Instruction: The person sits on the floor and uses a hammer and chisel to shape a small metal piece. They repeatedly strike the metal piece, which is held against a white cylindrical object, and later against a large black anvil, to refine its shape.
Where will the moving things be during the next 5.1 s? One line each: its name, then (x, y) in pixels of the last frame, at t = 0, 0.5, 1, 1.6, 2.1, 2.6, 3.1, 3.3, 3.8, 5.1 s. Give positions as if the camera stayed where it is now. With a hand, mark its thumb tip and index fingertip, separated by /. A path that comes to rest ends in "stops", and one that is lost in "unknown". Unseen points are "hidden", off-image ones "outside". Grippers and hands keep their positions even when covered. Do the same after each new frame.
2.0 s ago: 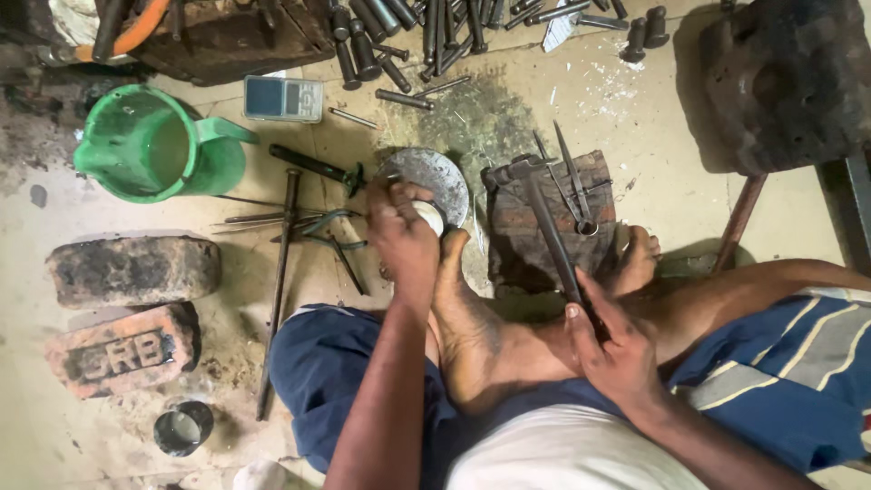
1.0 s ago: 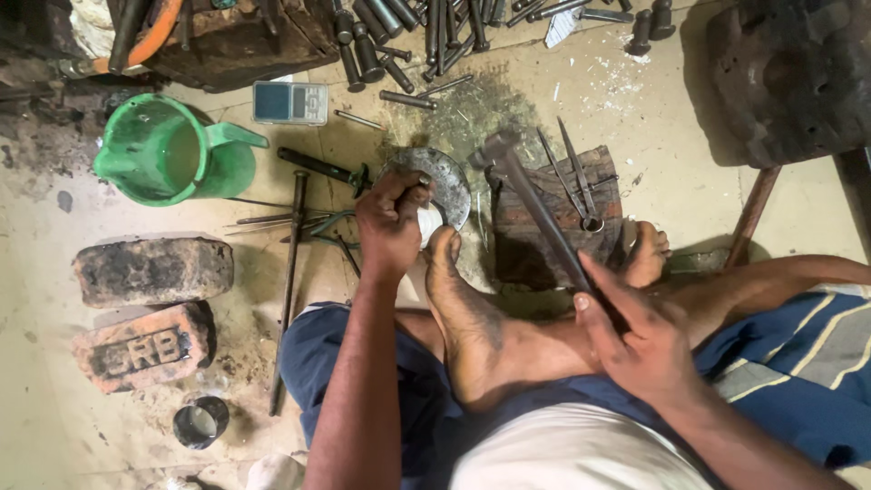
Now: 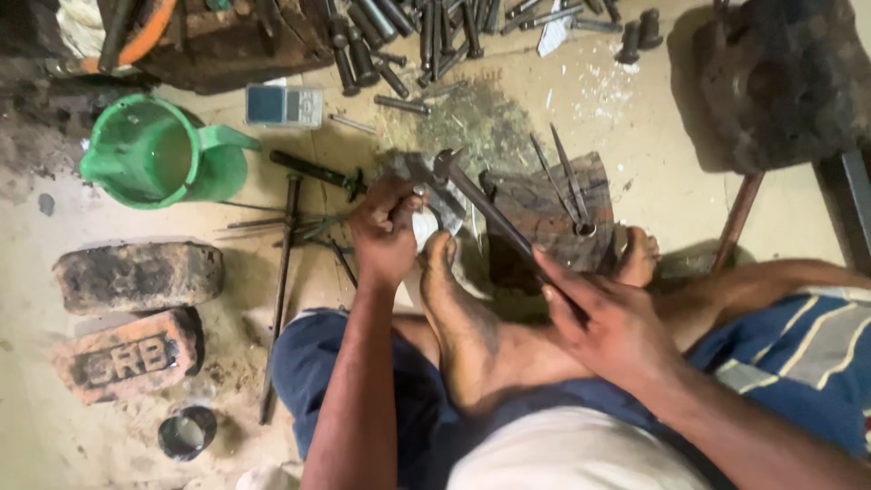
dark-handled hammer: (502, 227) (546, 205) (626, 198) (603, 208) (531, 250) (535, 230) (507, 240) (560, 211) (562, 245) (540, 248)
small steel chisel: (416, 195) (427, 196) (434, 195) (444, 201) (449, 209) (418, 181) (434, 196) (439, 197) (445, 209) (426, 178)
left hand: (412, 198)/(412, 187) (421, 201)/(426, 195) (424, 197)/(429, 191) (421, 204)/(440, 192) (424, 213)/(450, 200) (420, 190)/(421, 182) (427, 195)/(431, 185) (416, 197)/(434, 186) (432, 204)/(447, 195) (419, 189)/(417, 180)
right hand: (576, 294)/(581, 244) (570, 299)/(581, 253) (608, 299)/(638, 256) (600, 296)/(619, 256) (558, 321)/(562, 286) (569, 308)/(572, 268) (555, 314)/(551, 272) (579, 293)/(585, 248) (580, 314)/(590, 276) (572, 319)/(575, 280)

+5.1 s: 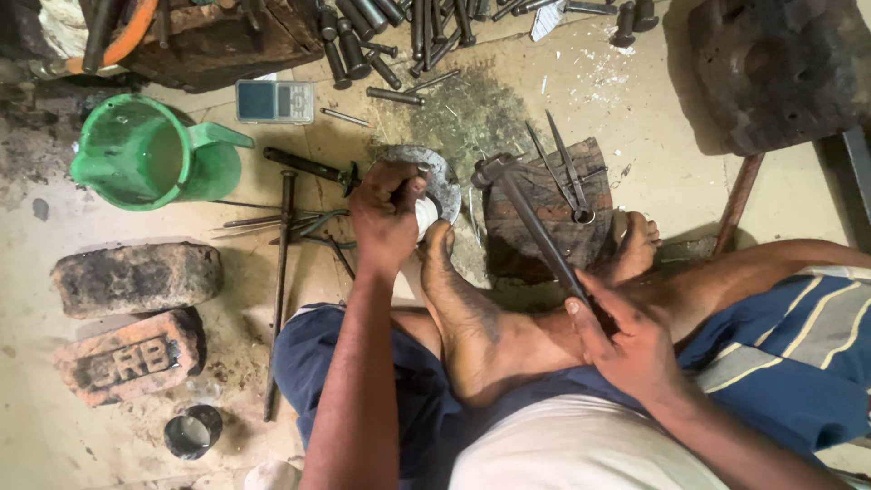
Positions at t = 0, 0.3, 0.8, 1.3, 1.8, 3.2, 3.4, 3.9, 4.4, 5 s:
dark-handled hammer: (539, 237) (586, 168) (506, 232) (556, 233) (552, 240) (542, 229) (533, 231) (538, 232) (556, 223) (595, 235)
small steel chisel: (422, 170) (425, 175) (433, 189) (448, 192) (418, 166) (406, 191) (394, 228) (379, 164) (396, 178) (379, 209)
left hand: (415, 181)/(413, 173) (418, 183)/(418, 175) (418, 191)/(431, 177) (418, 198)/(443, 182) (414, 175)/(415, 167) (412, 211)/(403, 188) (403, 226)/(372, 220) (386, 169)/(383, 158) (402, 177)/(407, 178) (391, 212)/(387, 201)
right hand: (573, 308)/(575, 269) (604, 277)/(618, 233) (550, 309)/(550, 267) (575, 299)/(585, 261) (574, 303)/(579, 266) (572, 289)/(566, 256) (566, 293)/(560, 260) (572, 302)/(569, 264) (587, 295)/(587, 252) (631, 309)/(631, 272)

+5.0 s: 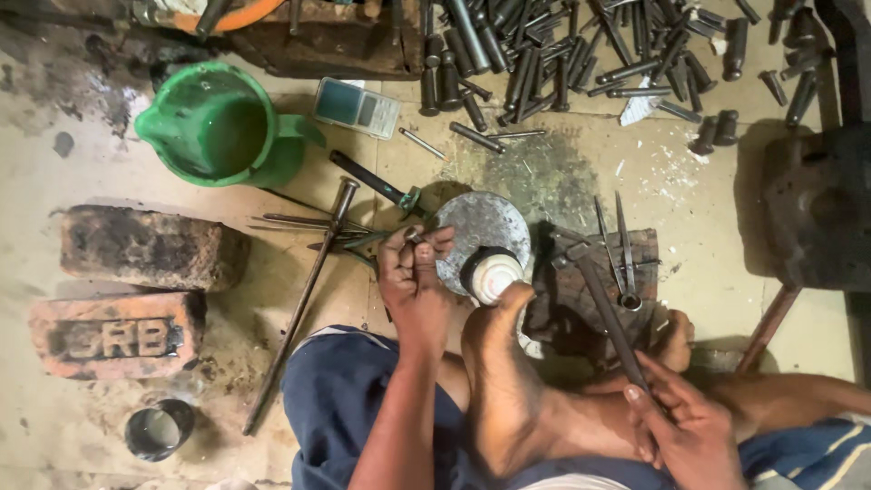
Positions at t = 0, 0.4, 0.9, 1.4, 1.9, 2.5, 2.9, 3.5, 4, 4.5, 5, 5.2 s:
dark-handled hammer: (607, 313) (600, 316) (567, 317) (515, 326) (509, 300) (549, 245) (468, 287) (513, 279) (554, 277) (493, 292) (499, 300) (517, 285)
small steel chisel: (414, 237) (487, 232) (421, 233) (372, 237) (370, 241) (386, 239) (386, 241) (394, 241) (398, 242) (393, 245) (396, 247) (400, 250)
left hand: (426, 243)/(424, 231) (490, 246)/(483, 234) (425, 242)/(422, 227) (380, 243)/(376, 231) (374, 248)/(373, 237) (388, 244)/(392, 236) (386, 248)/(390, 241) (392, 247)/(398, 246) (396, 248)/(402, 246) (390, 249)/(397, 242) (390, 252)/(395, 247) (394, 250)/(404, 251)
right hand: (629, 395)/(634, 357) (625, 399)/(628, 358) (588, 402)/(591, 353) (555, 435)/(556, 370) (559, 404)/(552, 332) (582, 350)/(582, 288) (521, 384)/(502, 329) (548, 370)/(550, 310) (579, 376)/(600, 328) (519, 391)/(529, 333) (523, 393)/(536, 332) (536, 384)/(558, 333)

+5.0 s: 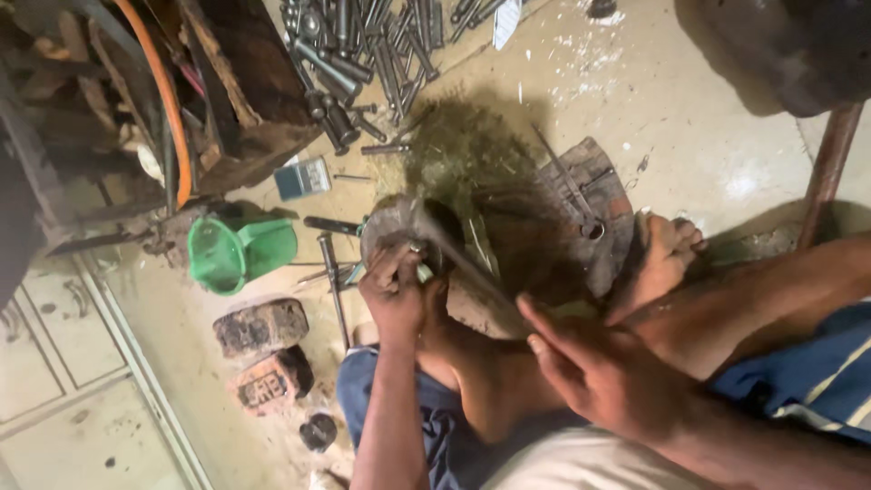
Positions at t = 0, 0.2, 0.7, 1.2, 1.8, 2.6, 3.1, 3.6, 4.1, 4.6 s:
dark-handled hammer: (479, 276) (481, 259) (488, 264) (482, 253) (423, 231) (488, 248) (640, 212) (645, 213) (677, 212) (667, 219)
small steel chisel: (414, 250) (415, 253) (372, 247) (389, 245) (395, 244) (420, 236) (415, 220) (420, 237) (444, 255) (437, 248)
left hand: (410, 257)/(413, 251) (410, 256)/(418, 252) (378, 249)/(380, 236) (394, 250)/(395, 240) (396, 249)/(404, 244) (418, 241)/(419, 232) (419, 222)/(418, 208) (426, 232)/(439, 226) (451, 251)/(453, 243) (445, 251)/(447, 237)
right hand: (536, 352)/(525, 293) (539, 343)/(534, 291) (538, 338)/(525, 287) (541, 318)/(512, 263) (501, 310)/(469, 252) (555, 323)/(538, 274) (675, 293)/(674, 247) (687, 293)/(689, 244) (732, 300)/(730, 246) (739, 326)/(735, 257)

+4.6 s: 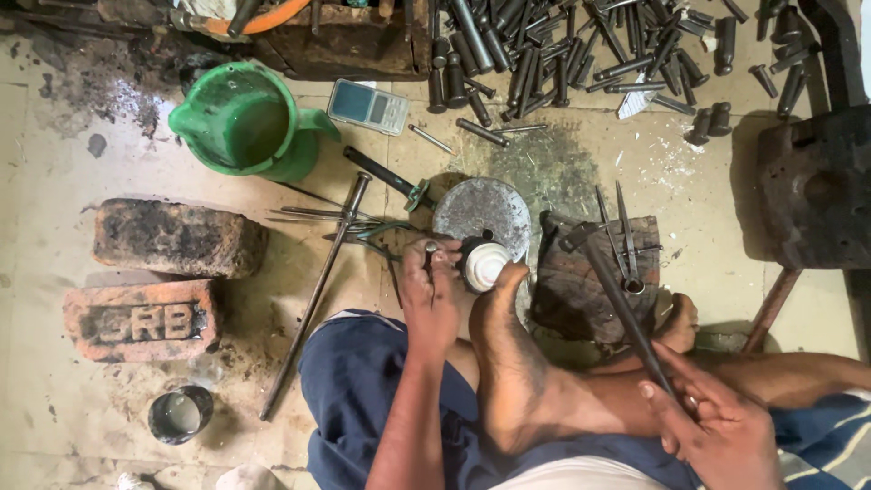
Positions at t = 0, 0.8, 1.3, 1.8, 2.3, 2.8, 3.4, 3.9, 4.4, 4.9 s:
dark-handled hammer: (621, 305) outside outside outside hidden hidden outside outside outside outside
small steel chisel: (430, 249) hidden hidden hidden outside outside outside outside outside outside
round silvery-white ridged metal piece: (487, 265) (464, 262) (628, 394) outside outside outside outside outside outside outside
left hand: (438, 256)/(444, 244) (473, 238)/(438, 197) unknown
right hand: (651, 402)/(660, 349) outside outside outside outside outside outside outside outside outside

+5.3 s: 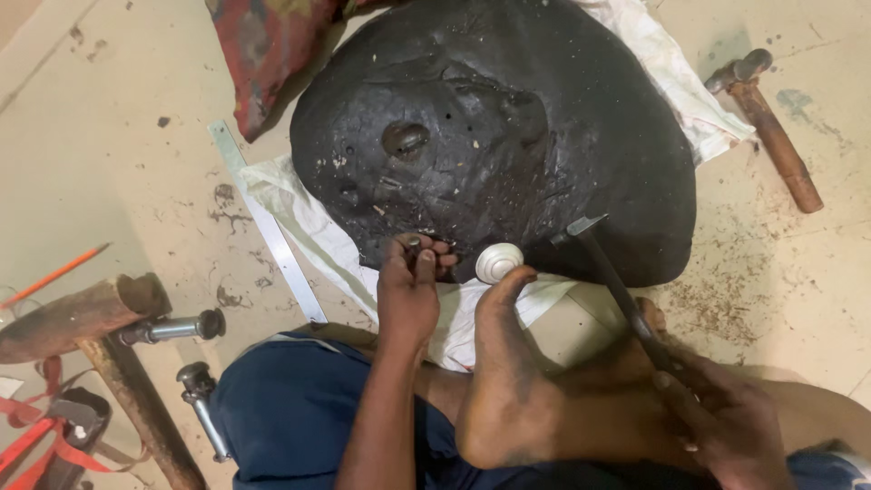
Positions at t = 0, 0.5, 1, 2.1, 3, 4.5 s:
dark-handled hammer: (627, 302) (642, 299) (636, 259) (562, 261) (597, 227) (550, 259)
small steel chisel: (414, 246) (472, 228) (485, 223) stops
left hand: (435, 250)/(435, 243) (487, 232)/(484, 220) (497, 225)/(494, 216) (497, 228)/(494, 221) (491, 225)/(487, 218) (491, 231)/(488, 228)
right hand: (663, 381)/(664, 358) (667, 350)/(647, 318) (692, 346)/(685, 279) (650, 337)/(598, 264) (674, 338)/(638, 271) (648, 341)/(571, 265)

